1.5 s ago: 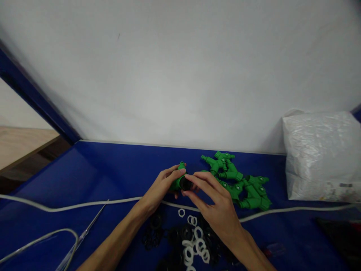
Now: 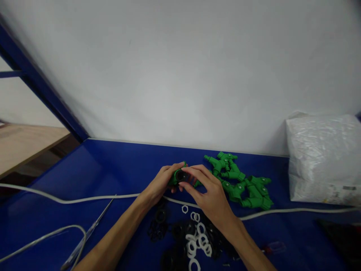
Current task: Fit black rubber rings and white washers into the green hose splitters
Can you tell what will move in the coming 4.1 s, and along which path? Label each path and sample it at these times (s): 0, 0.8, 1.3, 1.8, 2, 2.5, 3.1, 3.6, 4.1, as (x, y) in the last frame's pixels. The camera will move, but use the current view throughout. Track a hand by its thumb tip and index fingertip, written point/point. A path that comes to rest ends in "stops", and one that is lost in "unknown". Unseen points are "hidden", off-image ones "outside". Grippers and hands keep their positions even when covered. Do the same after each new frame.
green Y-shaped hose splitter: (177, 176) (179, 177) (180, 176) (178, 177) (177, 177) (179, 176) (178, 179) (180, 180) (184, 180)
black threaded adapter ring: (181, 176) (184, 178) (183, 177) (182, 177) (181, 177) (182, 177) (182, 179) (184, 179) (188, 180)
left hand: (186, 163)/(190, 175) (187, 165)/(189, 176) (186, 164)/(188, 177) (186, 164)/(189, 177) (186, 164)/(188, 176) (186, 164)/(188, 178) (186, 165)/(190, 175) (189, 166)/(190, 180) (190, 169)/(194, 167)

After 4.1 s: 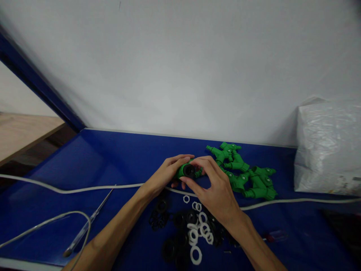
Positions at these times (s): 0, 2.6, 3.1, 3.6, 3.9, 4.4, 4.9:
black threaded adapter ring: (189, 171) (186, 171) (190, 173) (189, 169) (192, 163) (190, 167) (188, 170)

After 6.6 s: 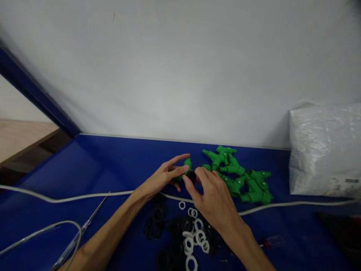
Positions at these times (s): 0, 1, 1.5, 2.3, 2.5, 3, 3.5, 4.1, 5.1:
green Y-shaped hose splitter: (186, 169) (185, 165) (184, 162) (175, 167) (177, 168) (180, 174) (179, 177) (188, 172) (190, 170)
black threaded adapter ring: (191, 176) (192, 175) (193, 173) (176, 167) (179, 168) (183, 178) (181, 177) (189, 172) (188, 175)
small white washer: (182, 205) (182, 205) (182, 205) (183, 205) (183, 188) (184, 180) (181, 177) (190, 172) (188, 175)
left hand: (189, 167)/(191, 155) (188, 167)/(192, 158) (186, 164)/(188, 153) (179, 154)/(186, 162) (182, 156)/(186, 167) (188, 163)/(189, 165) (185, 158)/(187, 169) (183, 161)/(191, 165) (186, 176)/(194, 166)
right hand: (186, 177)/(193, 185) (188, 178)/(194, 185) (187, 176)/(197, 191) (183, 203)/(181, 208) (183, 187)/(183, 190) (186, 178)/(189, 180) (185, 177)/(184, 166) (189, 171)/(188, 165) (189, 176)/(188, 166)

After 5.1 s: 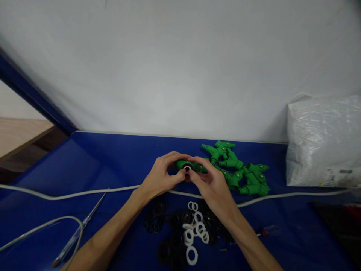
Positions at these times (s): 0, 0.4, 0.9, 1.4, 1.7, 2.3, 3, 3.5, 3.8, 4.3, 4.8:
left hand: (185, 170)/(193, 161) (184, 169)/(190, 164) (186, 173)/(192, 167) (187, 173)/(193, 167) (187, 172)/(193, 167) (183, 169)/(191, 164) (188, 166)/(191, 165) (188, 166)/(191, 165) (187, 166)/(191, 164) (181, 160)/(188, 167) (186, 159)/(194, 160)

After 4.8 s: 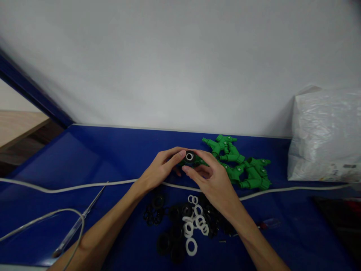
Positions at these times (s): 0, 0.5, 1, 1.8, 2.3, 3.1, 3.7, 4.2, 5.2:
green Y-shaped hose splitter: (191, 160) (191, 160) (191, 161) (190, 161) (189, 156) (190, 152) (190, 154) (189, 149) (190, 154)
black threaded adapter ring: (190, 157) (193, 160) (193, 162) (192, 162) (189, 156) (194, 157) (196, 160) (196, 156) (198, 156)
small white washer: (190, 157) (193, 160) (193, 162) (191, 158) (189, 156) (194, 158) (195, 157) (196, 156) (198, 156)
left hand: (186, 152)/(194, 153) (189, 157)/(196, 152) (190, 160)/(196, 153) (190, 160)/(196, 153) (184, 157)/(192, 144) (195, 165)/(191, 153) (195, 167)/(193, 155) (195, 163)/(188, 144) (190, 159)/(188, 147)
right hand: (185, 166)/(188, 152) (193, 160)/(190, 154) (192, 162)/(191, 156) (193, 162)/(191, 156) (195, 162)/(193, 151) (191, 160)/(190, 149) (193, 160)/(191, 150) (194, 158)/(196, 147) (198, 157)/(199, 142)

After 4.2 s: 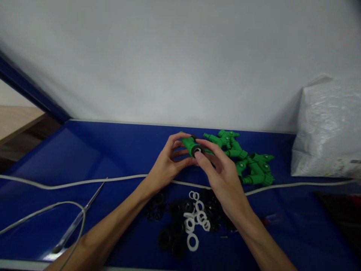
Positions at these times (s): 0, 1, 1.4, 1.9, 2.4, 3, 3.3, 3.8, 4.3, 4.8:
green Y-shaped hose splitter: (191, 145) (191, 149) (191, 153) (192, 157) (191, 157) (185, 145) (185, 147) (184, 146) (182, 152) (182, 149)
black threaded adapter ring: (197, 151) (200, 151) (199, 156) (196, 160) (194, 161) (194, 156) (194, 158) (197, 156) (200, 155) (199, 153)
left hand: (196, 159)/(189, 139) (192, 154)/(189, 142) (193, 160)/(191, 148) (192, 160)/(191, 153) (191, 153)/(185, 156) (188, 150)/(192, 145) (189, 151)/(193, 147) (190, 154)/(190, 144) (194, 161)/(188, 148) (191, 159)/(188, 144)
right hand: (196, 154)/(197, 142) (200, 152)/(200, 137) (197, 156)/(196, 149) (194, 161)/(193, 153) (194, 160)/(192, 151) (192, 156)/(193, 152) (192, 157)/(194, 157) (196, 155)/(198, 156) (201, 154)/(201, 153) (203, 153)/(201, 152)

